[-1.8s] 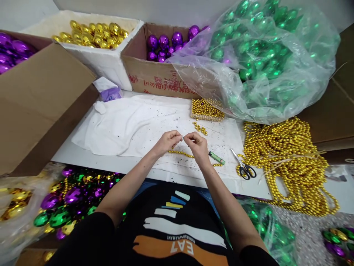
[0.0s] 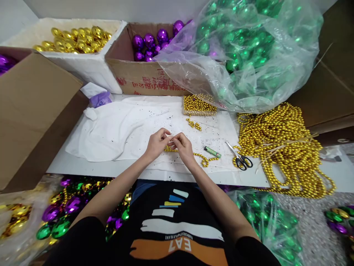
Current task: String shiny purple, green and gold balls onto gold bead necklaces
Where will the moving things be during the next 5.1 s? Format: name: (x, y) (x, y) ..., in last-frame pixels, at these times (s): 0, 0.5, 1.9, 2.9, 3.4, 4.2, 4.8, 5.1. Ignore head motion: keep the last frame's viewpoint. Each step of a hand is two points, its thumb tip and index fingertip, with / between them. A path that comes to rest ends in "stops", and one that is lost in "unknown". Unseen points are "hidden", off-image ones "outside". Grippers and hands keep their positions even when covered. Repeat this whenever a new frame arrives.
gold bead strand: (197, 155) (198, 156) (199, 156) (174, 152) (182, 152) (194, 152) (174, 147) (179, 149)
thin white thread: (170, 137) (174, 137) hidden hidden hidden hidden hidden (203, 164)
left hand: (172, 137)/(171, 136) (174, 138)/(171, 139) (174, 142)/(172, 144) (170, 141)/(169, 145) (171, 147)/(169, 151) (193, 146)/(194, 146) (205, 159)/(200, 163) (178, 159)/(171, 163)
right hand: (173, 138)/(174, 141) (176, 138)/(174, 138) (175, 142)/(173, 146) (177, 141)/(179, 144) (185, 134)/(185, 139) (230, 160)/(227, 162) (242, 159)/(235, 161) (241, 160)/(236, 161)

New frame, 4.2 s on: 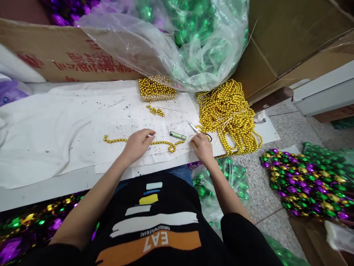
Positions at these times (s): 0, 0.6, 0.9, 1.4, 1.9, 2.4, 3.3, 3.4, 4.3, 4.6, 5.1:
black-handled scissors: (200, 134) (199, 134) (198, 134) (199, 134) (192, 123) (188, 122) stops
gold bead strand: (155, 143) (124, 143) (135, 143) (135, 142) (130, 144) (125, 146) (144, 136) (144, 137) (166, 124) stops
thin white thread: hidden hidden (166, 151) (162, 152) (156, 155) (136, 161) (155, 156) (159, 155) (185, 150) (188, 150) (176, 154)
left hand: (154, 136)/(156, 135) (166, 147)/(161, 152) (138, 154)/(131, 161) (121, 156)/(118, 164) (115, 151)/(119, 155) (127, 160)/(128, 165) (118, 159)/(118, 165) (120, 161)/(120, 166) (172, 149)/(171, 151) (172, 151)/(171, 153) (162, 134)/(158, 134)
right hand: (193, 141)/(191, 143) (200, 138)/(196, 140) (200, 138)/(198, 140) (207, 137)/(206, 135) (197, 127)/(195, 124) (140, 156)/(143, 160) (227, 153)/(228, 158) (220, 156)/(222, 160) (235, 154)/(233, 155) (237, 145)/(233, 146) (264, 120)/(251, 121)

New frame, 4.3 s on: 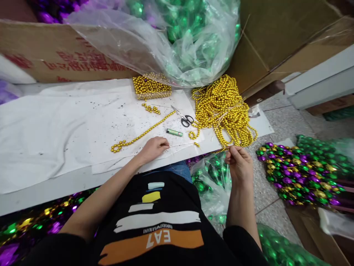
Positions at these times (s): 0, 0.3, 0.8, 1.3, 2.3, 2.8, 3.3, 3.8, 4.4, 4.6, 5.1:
black-handled scissors: (185, 118) (185, 118) (185, 118) (185, 118) (185, 118) (185, 118) (191, 118) (183, 167) (173, 154) (175, 155) (186, 172)
thin white thread: (183, 146) (185, 146) (172, 148) (169, 147) (165, 145) (171, 148) (168, 148) (164, 149) stops
left hand: (170, 146)/(169, 148) (170, 148)/(168, 150) (158, 130)/(155, 131) (163, 133)/(159, 135) (167, 144)/(162, 147) (161, 143)/(157, 149) (156, 136)/(160, 133) (158, 133)/(159, 126) (157, 136)/(157, 128) (155, 136)/(156, 129) (152, 134)/(154, 126)
right hand: (231, 147)/(230, 149) (232, 138)/(229, 139) (254, 108)/(243, 111) (206, 25)/(196, 30) (164, 146)/(164, 148) (189, 126)/(187, 129) (196, 124)/(193, 115) (189, 169)/(177, 167) (175, 154)/(169, 155) (174, 158)/(171, 154) (187, 177)/(182, 171)

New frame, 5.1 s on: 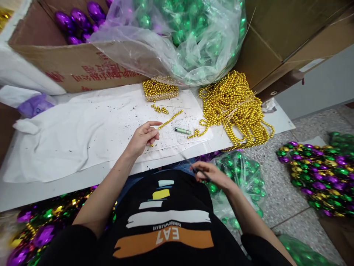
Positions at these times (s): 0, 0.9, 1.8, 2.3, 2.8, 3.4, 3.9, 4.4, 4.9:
black-handled scissors: (194, 168) (199, 121) (197, 120) (193, 111) stops
gold bead strand: (169, 121) (169, 121) (169, 121) (169, 121) (169, 121) (169, 121) (169, 121) (164, 123) (201, 96)
thin white thread: (170, 146) (171, 146) hidden hidden hidden hidden hidden hidden (134, 151)
left hand: (160, 131)/(162, 124) (158, 130)/(161, 127) (153, 132)/(156, 129) (153, 132)/(157, 129) (159, 134)/(164, 134) (154, 132)/(159, 132) (151, 127)/(155, 125) (146, 117)/(153, 113) unknown
right hand: (195, 172)/(190, 168) (191, 146)/(186, 147) (197, 123)/(199, 118) (194, 114)/(195, 112) (194, 118)/(195, 116) (193, 112)/(194, 109) (186, 118)/(185, 123) (192, 105)/(191, 103) (147, 135)/(149, 143)

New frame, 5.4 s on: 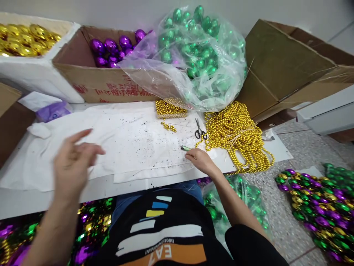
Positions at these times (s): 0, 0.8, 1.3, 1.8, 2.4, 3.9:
thin white thread: (158, 168) (175, 158) (174, 149) (173, 141) (165, 145) (161, 148)
long metal needle: hidden hidden hidden (169, 136) (157, 142) (160, 147)
left hand: (99, 147)/(92, 131) (179, 134)/(181, 135) (193, 123)/(194, 124) (175, 135)/(173, 136) (159, 144)/(162, 147) (161, 151)/(163, 152)
right hand: (185, 155)/(185, 160) (186, 145)/(182, 149) (189, 135)/(186, 140) (173, 140)/(173, 146) (165, 142)/(165, 147) (163, 145)/(160, 150)

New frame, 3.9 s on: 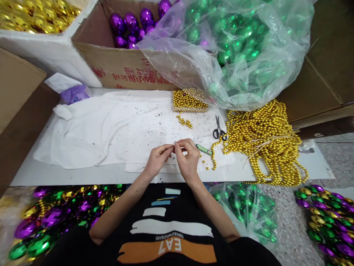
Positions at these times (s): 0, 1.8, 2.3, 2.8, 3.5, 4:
gold bead strand: (213, 147) (199, 127) (201, 132) (196, 139) stops
thin white thread: (175, 145) (184, 167) (191, 167) (187, 164) (183, 162) (183, 162)
long metal needle: (174, 144) (147, 134) hidden hidden (137, 146) (137, 146)
left hand: (174, 148)/(176, 149) (149, 136)/(150, 136) (151, 144)/(152, 146) (165, 143)/(166, 146) stops

